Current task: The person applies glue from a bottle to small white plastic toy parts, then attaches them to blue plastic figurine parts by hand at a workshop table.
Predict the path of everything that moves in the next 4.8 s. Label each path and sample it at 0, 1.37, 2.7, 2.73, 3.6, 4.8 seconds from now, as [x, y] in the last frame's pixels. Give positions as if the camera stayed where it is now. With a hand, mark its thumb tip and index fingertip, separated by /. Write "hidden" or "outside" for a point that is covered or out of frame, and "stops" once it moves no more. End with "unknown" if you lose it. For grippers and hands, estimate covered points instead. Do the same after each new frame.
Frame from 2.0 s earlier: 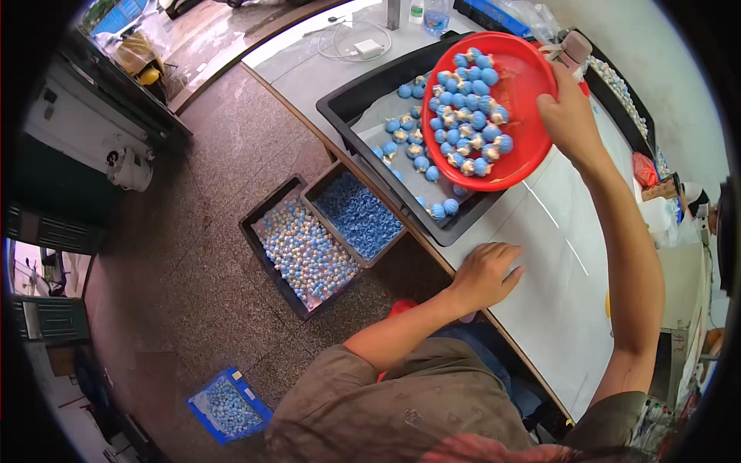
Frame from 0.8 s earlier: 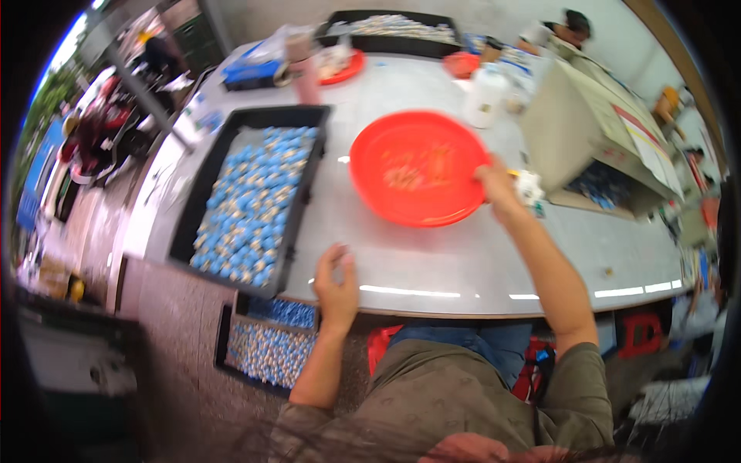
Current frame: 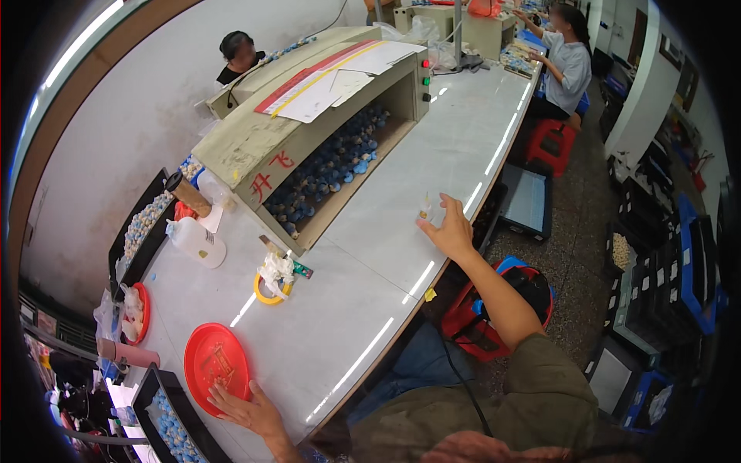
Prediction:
small needle-tip glue bottle: [425, 212] [469, 163] stops
pile of blue plastic toy parts: [328, 166] [347, 195] [343, 196] [344, 197] [316, 189] [339, 192]
left hand: [252, 383]/[219, 380] [333, 385]/[309, 367] stops
right hand: [428, 220]/[445, 198] [374, 116]/[385, 113] [352, 123]/[362, 112] [354, 123]/[364, 112] [301, 147]/[305, 127] [358, 134]/[363, 124]

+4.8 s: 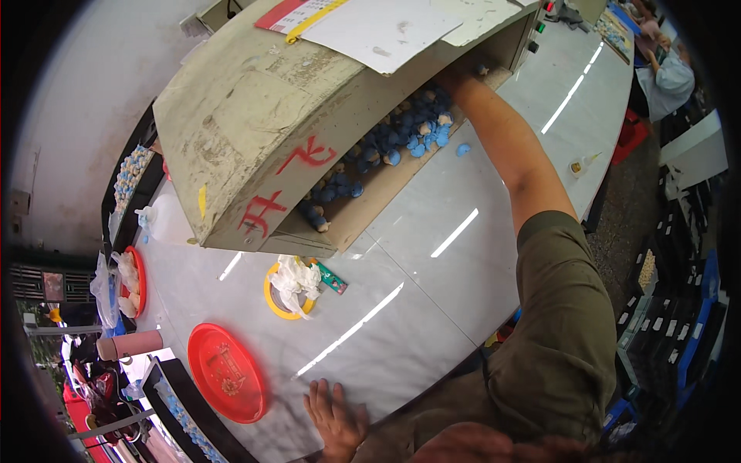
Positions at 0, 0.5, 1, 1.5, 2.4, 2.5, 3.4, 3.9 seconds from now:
pile of blue plastic toy parts: [388, 145] [393, 142] [393, 140] [370, 142] [383, 131] [362, 148] [366, 155] [366, 155]
right hand: [424, 66]/[432, 52] [421, 67]/[431, 55] [405, 58]/[417, 47] [426, 78]/[446, 64] [295, 135]/[293, 109] [354, 104]/[359, 85] [435, 127]/[461, 105] [385, 229]/[407, 185]

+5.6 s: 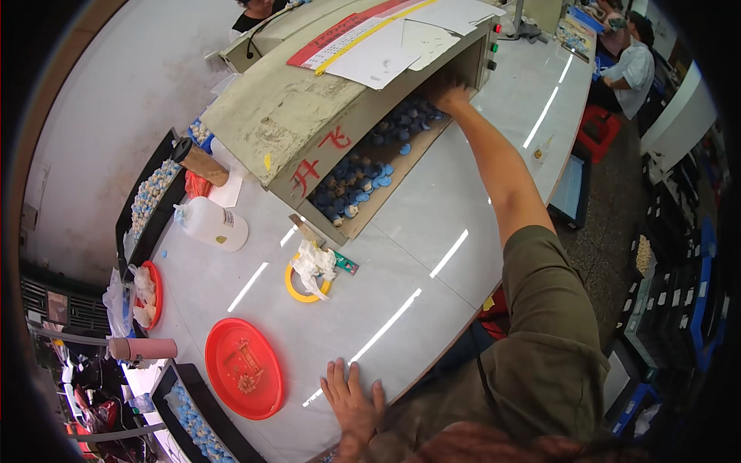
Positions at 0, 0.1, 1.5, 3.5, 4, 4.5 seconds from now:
small needle-tip glue bottle: [538, 154] [538, 154] [538, 154] [493, 187] [374, 313] [309, 369]
single blue and white figurine: hidden hidden hidden [364, 346] [339, 335] [318, 332]
left hand: [377, 383]/[355, 366] [377, 383]/[355, 366] [377, 382]/[354, 365] [365, 357]/[360, 342] [349, 348]/[334, 331] [326, 373]/[314, 360]
right hand: [410, 85]/[418, 70] [401, 89]/[409, 73] [358, 193]/[338, 176] [488, 180]/[497, 178] [377, 321]/[373, 308] [350, 314]/[346, 288]

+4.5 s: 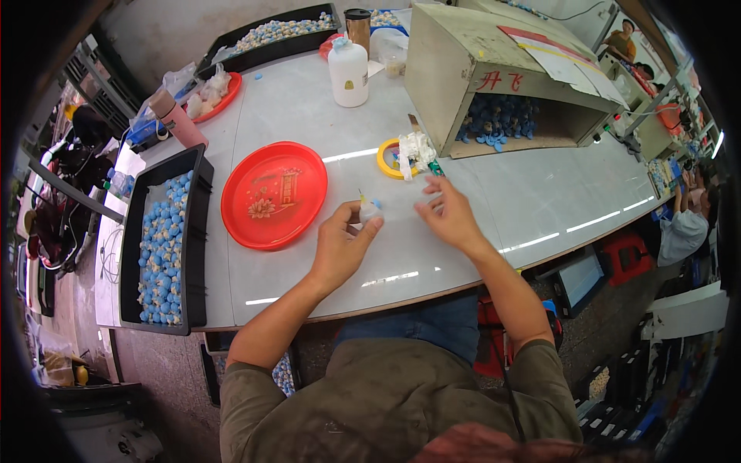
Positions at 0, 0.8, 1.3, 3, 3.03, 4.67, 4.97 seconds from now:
small needle-tip glue bottle: [367, 213] [312, 368] [300, 360] [315, 351] [315, 351] [317, 342] [317, 343]
green lighter: [435, 169] [386, 336] [316, 328] hidden hidden hidden hidden
left hand: [380, 226]/[373, 212] [323, 366]/[319, 359] [308, 360]/[304, 351] [323, 351]/[321, 346] [323, 351]/[321, 346] [324, 342]/[323, 338] [323, 342]/[324, 338]
right hand: [422, 202]/[432, 182] [392, 331]/[384, 323] [316, 334]/[313, 337] [310, 313]/[317, 322] [310, 313]/[318, 322] [316, 316]/[320, 315] [317, 314]/[321, 316]

